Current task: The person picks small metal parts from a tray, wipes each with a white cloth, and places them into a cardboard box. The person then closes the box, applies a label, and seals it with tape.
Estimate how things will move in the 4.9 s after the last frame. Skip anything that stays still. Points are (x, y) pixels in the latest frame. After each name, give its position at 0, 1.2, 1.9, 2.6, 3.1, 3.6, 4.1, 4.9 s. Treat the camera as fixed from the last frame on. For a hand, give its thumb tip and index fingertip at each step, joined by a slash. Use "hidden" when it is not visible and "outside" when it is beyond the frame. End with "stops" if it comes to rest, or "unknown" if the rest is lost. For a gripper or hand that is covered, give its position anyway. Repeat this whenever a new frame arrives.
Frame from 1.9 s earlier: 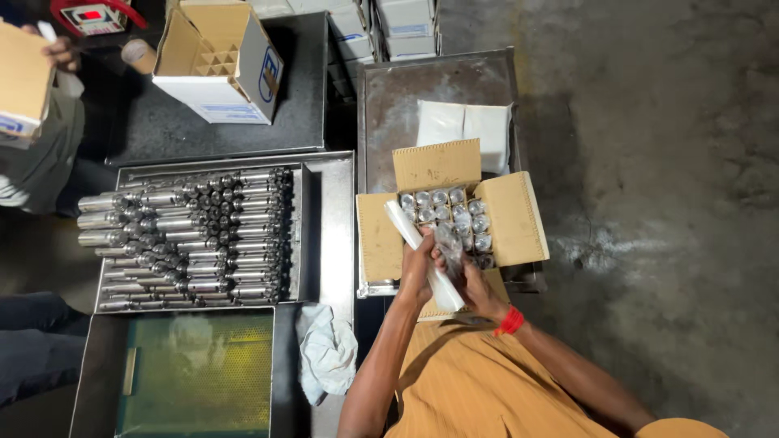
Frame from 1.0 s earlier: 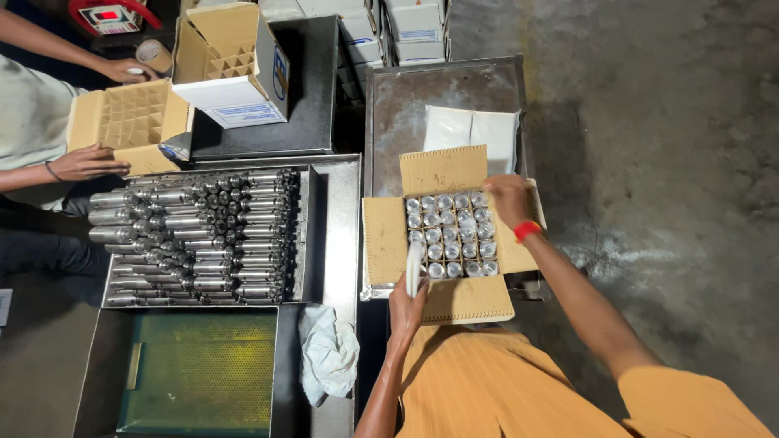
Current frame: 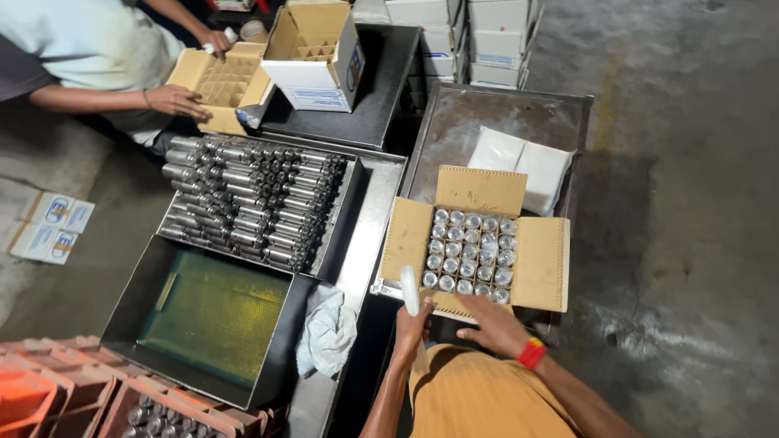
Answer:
folded bundle of plastic bags: (410, 291) (369, 309) (393, 243) hidden hidden (365, 233) (461, 310) (414, 299)
left hand: (428, 301)/(432, 312) (386, 320)/(376, 317) (408, 254)/(408, 250) (423, 254)/(419, 251) (419, 249)/(416, 246) (376, 226)/(371, 215) (479, 308)/(475, 300) (407, 281)/(414, 273)
right hand: (466, 328)/(460, 293) (462, 320)/(444, 296) (489, 328)/(471, 309) (499, 339)/(482, 311) (495, 339)/(481, 312) (481, 347)/(479, 311) (473, 247)/(460, 218) (447, 298)/(441, 282)

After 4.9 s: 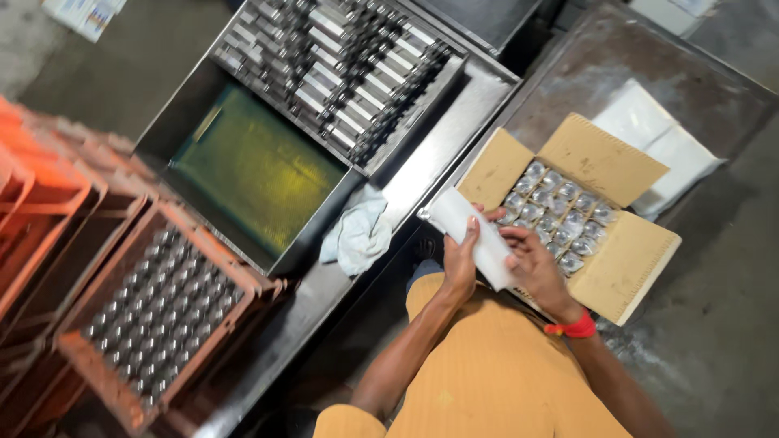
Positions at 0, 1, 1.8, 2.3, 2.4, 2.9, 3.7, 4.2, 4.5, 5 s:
cardboard box of metal parts: (556, 219) (556, 219) (556, 219) (556, 219) (556, 219) (556, 219) (556, 219) (556, 219) (564, 227) (573, 236)
folded bundle of plastic bags: (471, 237) (408, 284) (429, 208) (396, 167) (401, 167) (412, 174) (411, 184) (423, 170) (425, 191) (425, 191)
left hand: (474, 217)/(481, 210) (418, 262)/(417, 245) (433, 202)/(440, 207) (400, 170)/(391, 160) (406, 173)/(394, 162) (419, 181)/(406, 170) (414, 183)/(407, 152) (432, 175)/(422, 159) (521, 288)/(529, 267) (507, 288)/(512, 277)
right hand: (507, 251)/(505, 231) (443, 273)/(437, 263) (520, 261)/(526, 240) (519, 289)/(514, 262) (523, 292)/(518, 265) (525, 300)/(527, 276) (528, 293)/(529, 271) (528, 283)/(524, 261) (528, 290)/(528, 273) (517, 299)/(517, 278)

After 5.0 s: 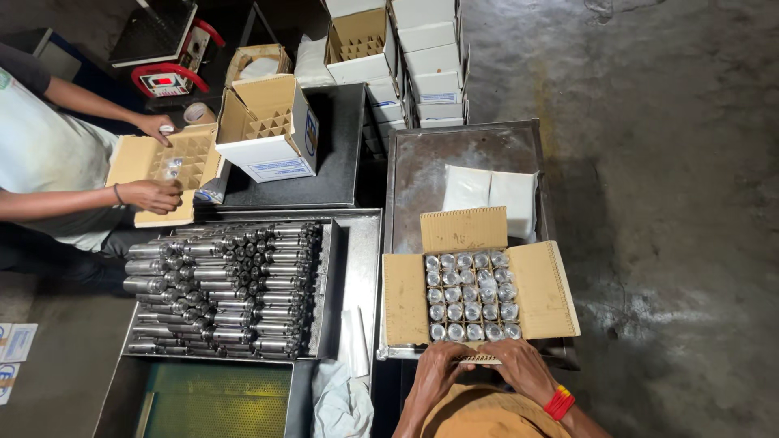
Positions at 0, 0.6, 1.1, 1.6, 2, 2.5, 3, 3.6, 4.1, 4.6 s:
cardboard box of metal parts: (472, 296) (474, 296) (473, 294) (462, 296) (453, 295) (468, 295) stops
left hand: (475, 365)/(473, 353) (474, 364)/(472, 352) (471, 355)/(469, 346) (452, 349)/(452, 340) (444, 345)/(442, 335) (460, 349)/(460, 338) (451, 354)/(453, 340) (451, 327)/(447, 332) (459, 348)/(451, 339) (465, 326)/(460, 319)
right hand: (497, 365)/(483, 347) (493, 365)/(483, 349) (490, 359)/(482, 344) (476, 352)/(464, 339) (469, 345)/(457, 334) (489, 349)/(474, 337) (516, 353)/(514, 333) (513, 330)/(520, 333) (523, 321)/(527, 287) outside/(744, 394)

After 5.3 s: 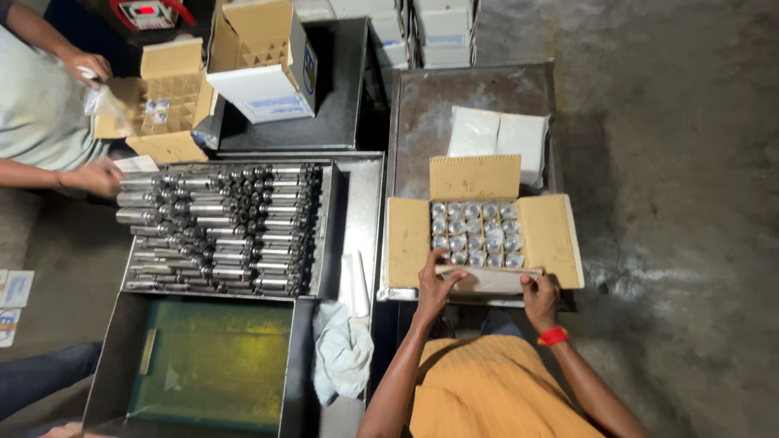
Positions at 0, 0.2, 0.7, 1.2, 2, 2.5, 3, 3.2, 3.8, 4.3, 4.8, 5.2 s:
left hand: (465, 271)/(448, 253) (466, 274)/(450, 264) (467, 275)/(452, 269) (467, 275)/(451, 270) (465, 275)/(450, 270) (464, 278)/(451, 274) (453, 279)/(440, 274) (449, 278)/(435, 273) (451, 270)/(434, 265) stops
right hand: (519, 271)/(527, 276) (521, 273)/(526, 276) (523, 274)/(531, 277) (523, 274)/(530, 278) (519, 274)/(525, 280) (519, 276)/(526, 284) (509, 281)/(515, 283) (505, 280)/(513, 283) (504, 273)/(512, 277) stops

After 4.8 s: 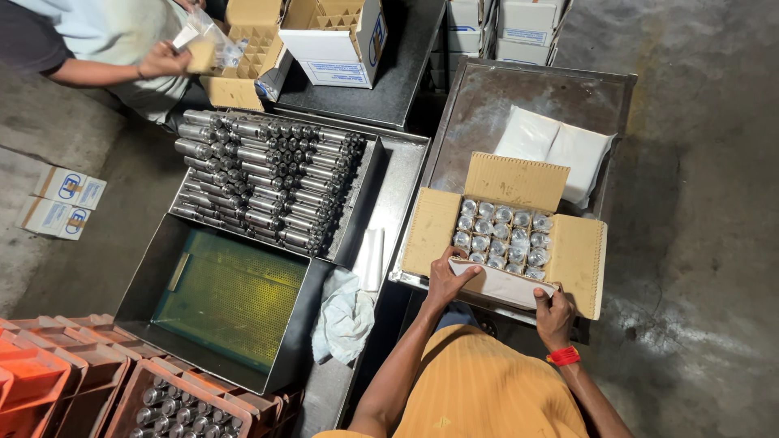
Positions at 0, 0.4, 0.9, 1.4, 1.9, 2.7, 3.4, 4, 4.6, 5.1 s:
cardboard box of metal parts: (503, 245) (502, 246) (502, 247) (500, 248) (504, 245) (504, 245) (506, 252) (517, 262) (511, 261) (508, 254)
brown tape roll: hidden hidden hidden hidden hidden hidden (584, 330) (598, 334) (685, 358) (570, 223)
left hand: (481, 268)/(465, 259) (482, 268)/(465, 259) (476, 267)/(463, 262) (473, 266)/(461, 264) (478, 264)/(466, 261) (479, 264)/(465, 260) (481, 276)/(471, 271) (489, 300)/(487, 294) (480, 314)/(485, 286) (548, 272)/(543, 248)
right hand: (534, 286)/(542, 292) (536, 287)/(545, 293) (534, 289)/(543, 300) (533, 289)/(543, 295) (536, 286)/(546, 299) (536, 284)/(550, 300) (603, 294)/(609, 291) (572, 341)/(612, 332) (713, 357)/(697, 358) (591, 254)/(576, 229)

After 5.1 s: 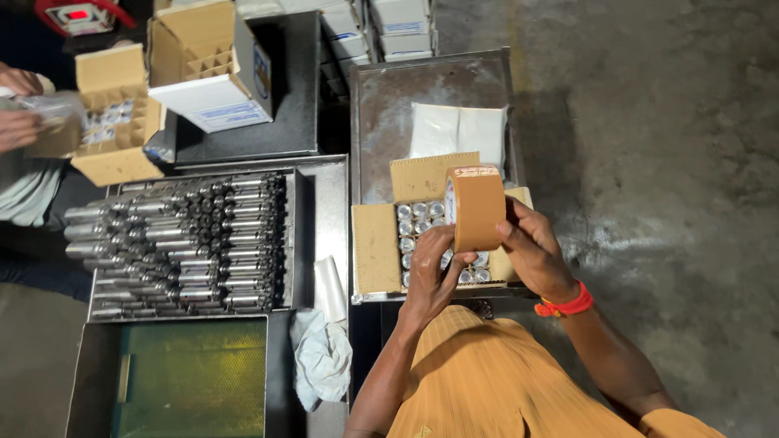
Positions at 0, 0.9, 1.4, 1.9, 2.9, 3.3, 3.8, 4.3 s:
brown tape roll: (476, 208) (462, 242) (473, 250) (476, 259) (470, 264) (469, 261) (466, 272) (448, 278)
left hand: (476, 252)/(465, 231) (456, 284)/(453, 262) (458, 285)/(462, 265) (464, 291)/(463, 268) (464, 298)/(460, 260) (458, 289)/(459, 261) (453, 278)/(461, 260) (418, 262)/(435, 265)
right hand: (504, 226)/(487, 206) (480, 288)/(480, 265) (483, 295)/(491, 281) (500, 252)/(491, 244) (502, 243)/(487, 242) (501, 237)/(482, 233) (492, 251)/(483, 234) (480, 268)/(476, 253)

